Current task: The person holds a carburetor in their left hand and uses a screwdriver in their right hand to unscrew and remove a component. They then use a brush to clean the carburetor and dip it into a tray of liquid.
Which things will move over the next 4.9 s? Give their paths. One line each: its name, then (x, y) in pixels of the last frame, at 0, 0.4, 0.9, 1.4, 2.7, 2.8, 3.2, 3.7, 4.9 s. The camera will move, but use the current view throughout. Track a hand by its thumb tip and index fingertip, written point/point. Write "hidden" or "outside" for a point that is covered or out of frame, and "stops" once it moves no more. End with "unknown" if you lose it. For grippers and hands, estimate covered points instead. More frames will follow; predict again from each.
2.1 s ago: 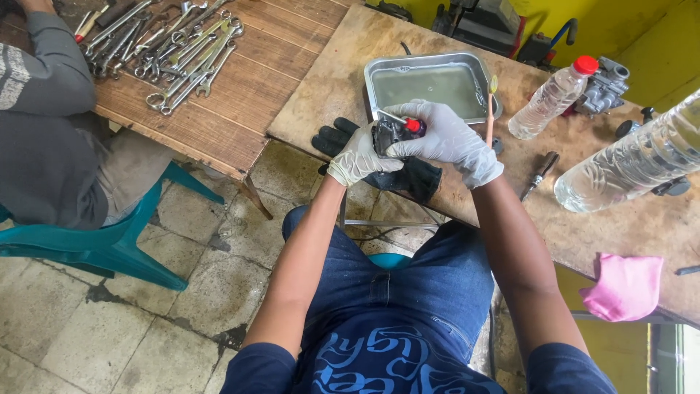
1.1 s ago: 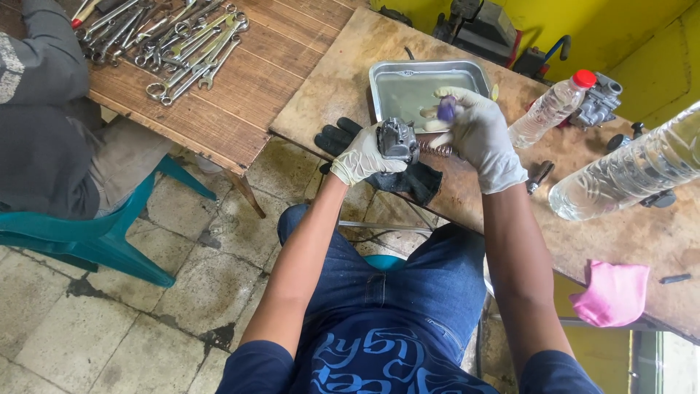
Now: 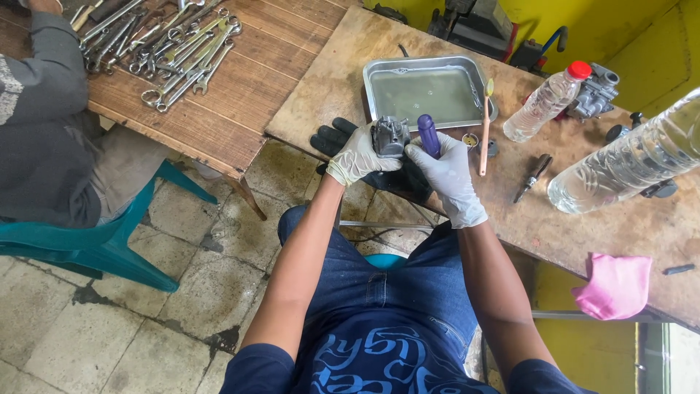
purple-handled screwdriver: (431, 144) (456, 118) (443, 99) (444, 100) (439, 105) (437, 105) (439, 107) (439, 105) (426, 150)
left hand: (411, 164)/(399, 133) (405, 168)/(400, 127) (405, 160)/(404, 131) (403, 163)/(401, 127) (404, 167)/(400, 126) (404, 167)/(399, 126) (404, 167)/(398, 127) (404, 165)/(402, 126) (399, 145)/(393, 125)
right hand: (403, 148)/(412, 144) (439, 123)/(435, 111) (435, 92)/(433, 85) (419, 96)/(510, 46) (458, 73)/(458, 48) (450, 75)/(455, 57) (446, 73)/(455, 50) (464, 69)/(459, 40) (408, 150)/(411, 142)

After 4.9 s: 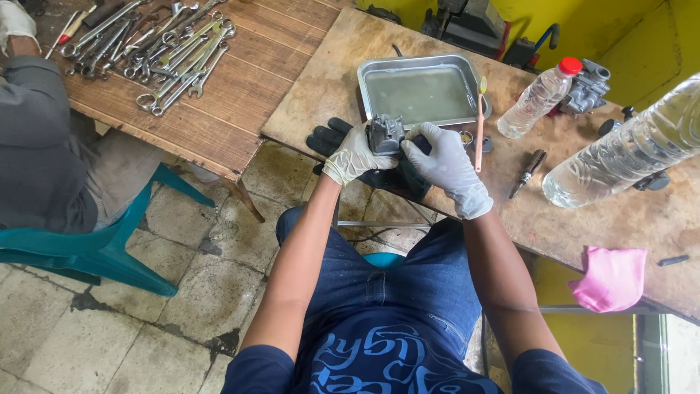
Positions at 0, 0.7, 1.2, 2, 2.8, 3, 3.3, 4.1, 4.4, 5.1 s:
purple-handled screwdriver: (421, 146) (421, 144) (421, 147) (404, 82) (377, 85) stops
left hand: (394, 141)/(388, 121) (408, 164)/(395, 123) (399, 151)/(389, 115) (401, 161)/(395, 118) stops
right hand: (403, 146)/(406, 138) (404, 145)/(407, 139) (403, 146)/(405, 140) (435, 29)/(424, 39) (378, 34)/(375, 26) (358, 43)/(389, 4) (387, 33)/(380, 17) (375, 41)/(373, 29) (380, 39)/(377, 27) (379, 45)/(371, 27)

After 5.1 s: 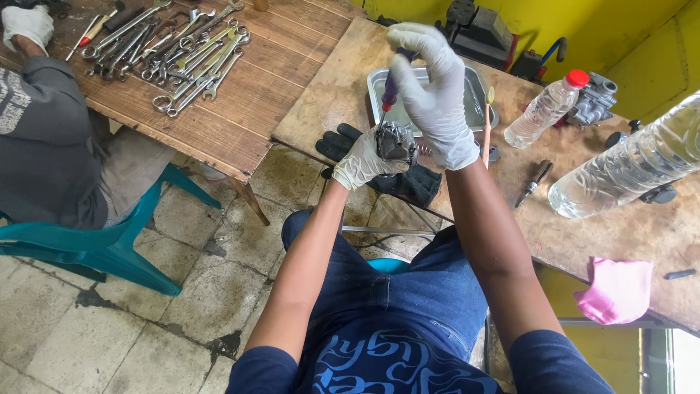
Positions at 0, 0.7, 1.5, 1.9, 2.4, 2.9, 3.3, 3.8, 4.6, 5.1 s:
right hand: (395, 53)/(388, 36) (395, 52)/(391, 32) (385, 63)/(388, 41) (395, 61)/(392, 33) (386, 64)/(391, 37) (398, 64)/(389, 30) (396, 67)/(400, 35) (384, 75)/(395, 45) (379, 81)/(395, 52) (383, 65)/(386, 39)

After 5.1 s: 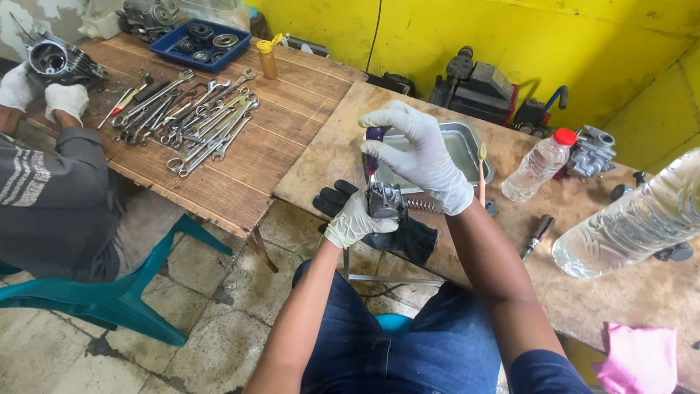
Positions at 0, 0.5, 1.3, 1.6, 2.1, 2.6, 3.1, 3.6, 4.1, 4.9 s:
grey metal carburetor float bowl: (383, 198) (384, 198) (385, 202) (385, 202) (386, 202) (386, 201) (381, 198) (390, 182) (406, 152) (424, 143)
purple-handled screwdriver: (371, 160) (377, 148) (381, 143) (382, 140) (388, 141) (385, 144) hidden hidden hidden hidden
right hand: (357, 144)/(358, 123) (370, 132)/(370, 112) (375, 127)/(371, 106) (379, 127)/(376, 107) (394, 132)/(378, 108) (383, 131)/(375, 118) (386, 186)/(384, 153) (389, 211)/(380, 173) (396, 171)/(401, 147) (414, 152)/(419, 141)

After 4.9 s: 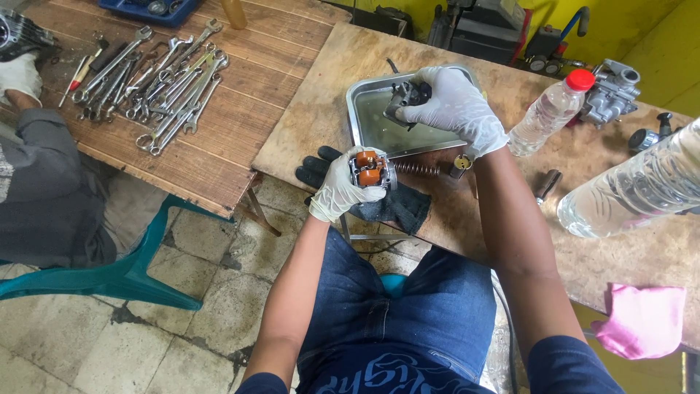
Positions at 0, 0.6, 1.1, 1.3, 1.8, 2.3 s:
carburetor body with orange floats: (371, 171) (361, 141) (376, 106) (392, 101) (407, 103) (413, 101)
grey metal carburetor float bowl: (408, 101) (420, 94) (432, 88) (437, 85) stops
left hand: (384, 192)/(379, 155) (377, 163)/(368, 125) (390, 128)/(377, 100) (402, 124)/(394, 92) (423, 121)/(412, 75) (427, 126)/(425, 80)
right hand: (396, 113)/(403, 98) (409, 108)/(422, 99) (420, 101)/(432, 91) (424, 98)/(435, 87) (424, 98)/(440, 90) (430, 98)/(441, 88)

